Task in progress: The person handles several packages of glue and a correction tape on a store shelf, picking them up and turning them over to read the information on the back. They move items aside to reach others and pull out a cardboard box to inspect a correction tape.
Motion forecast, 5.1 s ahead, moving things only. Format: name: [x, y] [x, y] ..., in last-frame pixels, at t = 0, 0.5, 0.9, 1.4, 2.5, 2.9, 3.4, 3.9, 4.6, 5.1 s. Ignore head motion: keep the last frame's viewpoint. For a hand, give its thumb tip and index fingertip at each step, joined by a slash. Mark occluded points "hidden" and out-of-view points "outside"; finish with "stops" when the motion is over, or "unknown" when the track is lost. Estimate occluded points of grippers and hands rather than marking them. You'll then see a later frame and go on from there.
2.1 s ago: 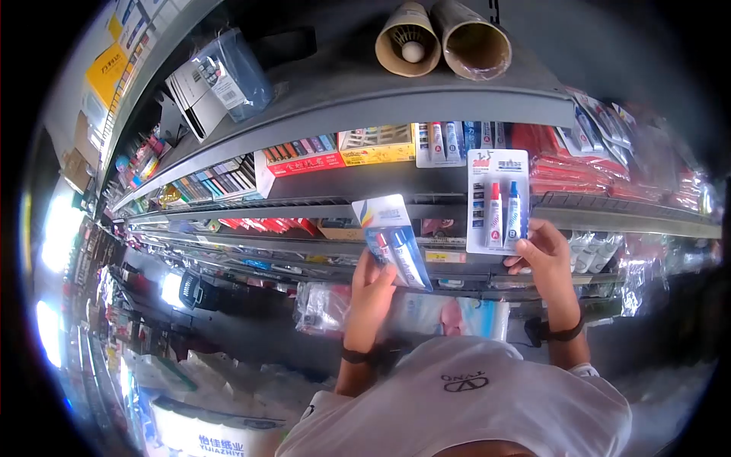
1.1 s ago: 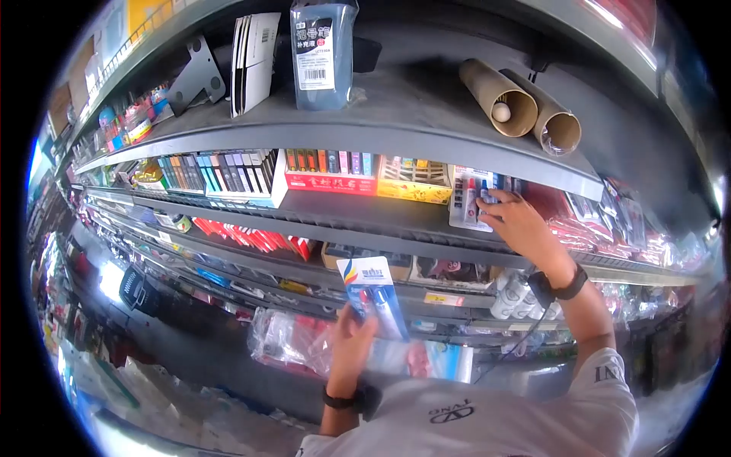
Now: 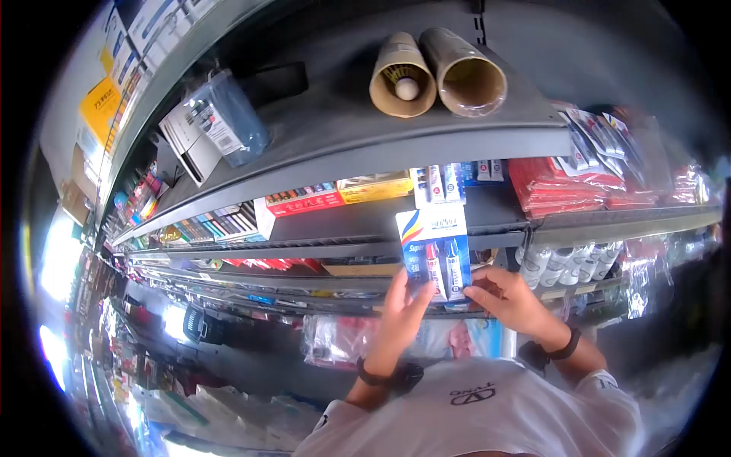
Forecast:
blue-card AB glue pack: [435, 254] [466, 251] [469, 245] [525, 247] [474, 237] [486, 200] [491, 178] [480, 183] [483, 177] [486, 178]
left hand: [433, 285]/[427, 266] [467, 283]/[460, 264] [466, 287]/[464, 273] [488, 298]/[493, 277] [470, 303]/[455, 258] [451, 314]/[443, 256] [400, 321]/[397, 280] [415, 322]/[416, 286] [430, 328]/[433, 295] [461, 319]/[468, 295]
right hand: [469, 292]/[469, 286] [504, 284]/[498, 280] [515, 279]/[516, 257] [555, 258]/[525, 256] [488, 292]/[491, 247] [502, 242]/[498, 207] [483, 189]/[486, 164] [486, 199]/[487, 190] [484, 202]/[488, 197] [563, 213]/[564, 204]

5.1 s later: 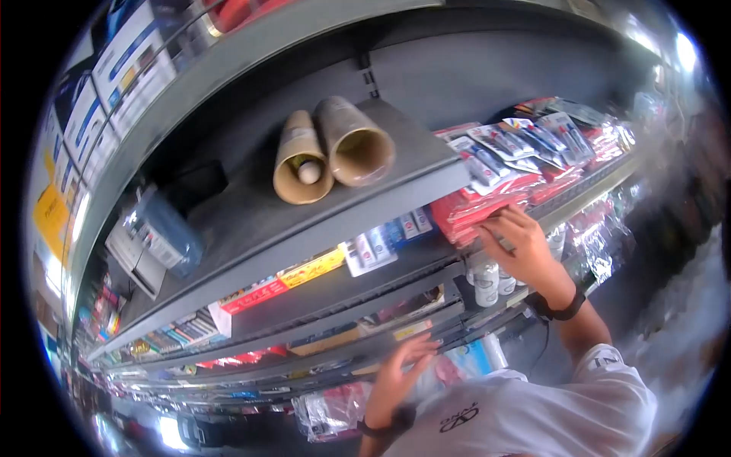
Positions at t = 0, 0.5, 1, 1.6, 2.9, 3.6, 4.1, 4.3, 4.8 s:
blue-card AB glue pack: [533, 138] [533, 138] [538, 137] [534, 136] [439, 274] [445, 275] [420, 322] [415, 319] [408, 261]
left hand: [429, 357]/[427, 335] [466, 336]/[466, 317] [474, 328]/[474, 310] [480, 329]/[480, 312] [465, 310]/[456, 295] [455, 320]/[428, 290] [460, 355]/[432, 283] [462, 354]/[434, 289] [410, 293]/[396, 274]
right hand: [485, 232]/[482, 224] [557, 156]/[568, 131] [550, 160]/[552, 142] [553, 155]/[550, 141] [512, 288]/[506, 278] [480, 308]/[481, 288] [472, 347]/[461, 337] [472, 340]/[458, 333] [454, 285]/[447, 254]

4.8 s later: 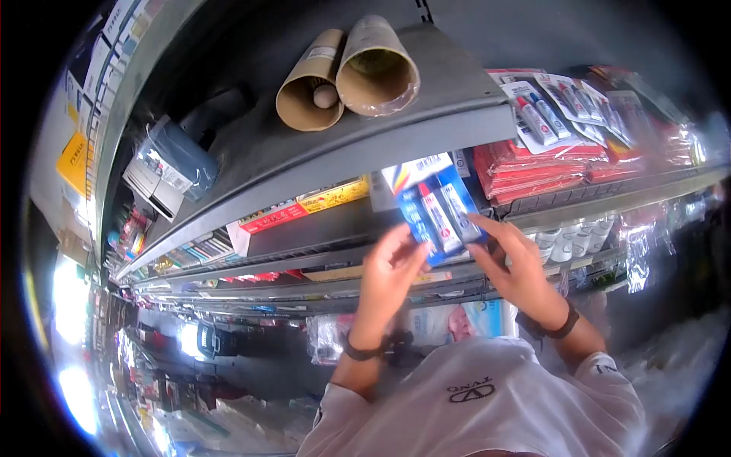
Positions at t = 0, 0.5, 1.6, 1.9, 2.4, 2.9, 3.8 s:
blue-card AB glue pack: [434, 208] [451, 177] [451, 162] stops
left hand: [426, 246]/[416, 221] [447, 200]/[441, 182] [496, 219]/[483, 197] [545, 284]/[539, 271] [551, 332]/[556, 326] [525, 322]/[533, 308] [518, 327]/[517, 323]
right hand: [475, 251]/[475, 215] [491, 207]/[488, 189] [549, 275]/[551, 269] [545, 326]/[544, 328] [542, 363]/[541, 364] [543, 363]/[541, 365] [539, 316]/[541, 313]

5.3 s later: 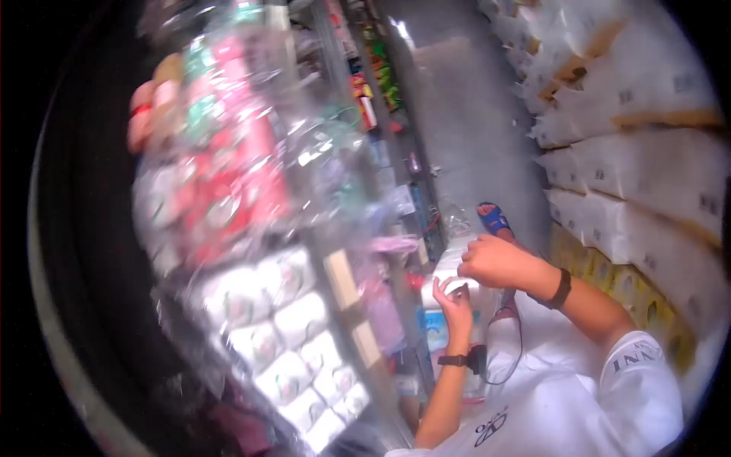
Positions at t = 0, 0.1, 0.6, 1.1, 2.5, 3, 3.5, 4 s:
white-card AB glue pack: [455, 286] [445, 315] outside outside outside hidden hidden hidden
left hand: [465, 288]/[438, 278] [463, 315]/[442, 305] outside outside outside unknown
right hand: [476, 275]/[473, 274] [467, 317]/[465, 316] unknown

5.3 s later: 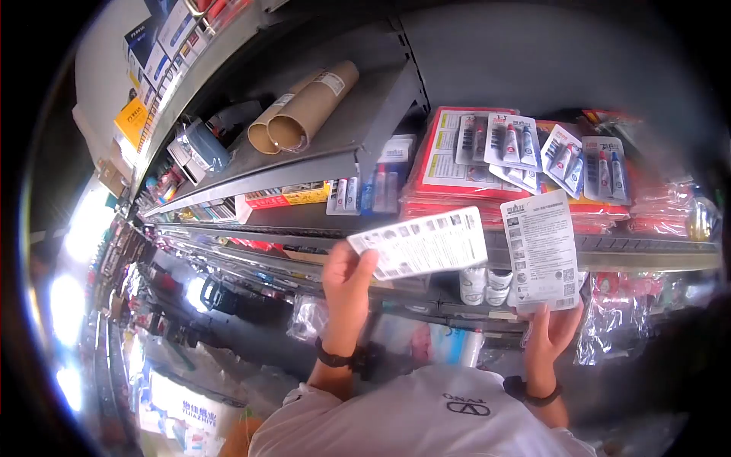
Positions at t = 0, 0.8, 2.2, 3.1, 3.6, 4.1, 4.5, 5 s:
white-card AB glue pack: [540, 251] [405, 244] [401, 239] [389, 282] [420, 272] [423, 273] [428, 289] [445, 298]
white-card AB glue pack: [420, 243] [321, 251] [328, 254] [296, 270] [298, 266] [303, 262] [315, 210] [340, 199]
left hand: [371, 254]/[368, 236] [314, 283]/[316, 268] [316, 288]/[315, 268] [276, 287]/[263, 278] [291, 295]/[289, 296] [292, 292]/[294, 293] [298, 234]/[304, 224] [333, 224]/[331, 204]
right hand: [541, 306]/[565, 284] [408, 288]/[419, 266] [402, 287]/[421, 261] [417, 299]/[401, 293] [420, 326]/[412, 329] [440, 318]/[437, 324] [461, 326]/[455, 331] [481, 333]/[471, 338]

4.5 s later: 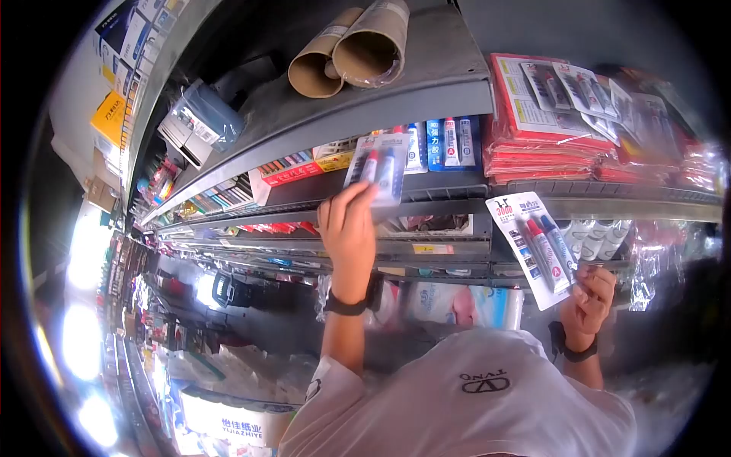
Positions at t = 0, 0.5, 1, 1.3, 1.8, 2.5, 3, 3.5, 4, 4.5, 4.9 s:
white-card AB glue pack: [533, 248] [552, 256] [553, 255] [555, 257] [555, 256] [433, 209] [415, 170] [372, 155] [382, 146] stops
white-card AB glue pack: [377, 170] [404, 155] [406, 160] [406, 155] [403, 153] [393, 149] [393, 149] hidden hidden hidden hidden
left hand: [361, 203]/[373, 188] [404, 185]/[402, 160] [405, 186]/[406, 151] [410, 172]/[409, 137] [401, 171]/[395, 143] [382, 194]/[366, 172] [380, 204]/[362, 176] [371, 202]/[349, 175] [390, 191]/[371, 168] [393, 188]/[383, 169] [397, 189]/[387, 168]
right hand: [569, 283]/[575, 289] [586, 287]/[590, 294] [592, 287]/[595, 290] [591, 288]/[598, 290] [590, 287]/[595, 291] [479, 222]/[477, 227] [457, 208]/[454, 217] [396, 191]/[395, 178] [404, 168]/[408, 139] [382, 153]/[397, 120] [381, 150]/[392, 117]

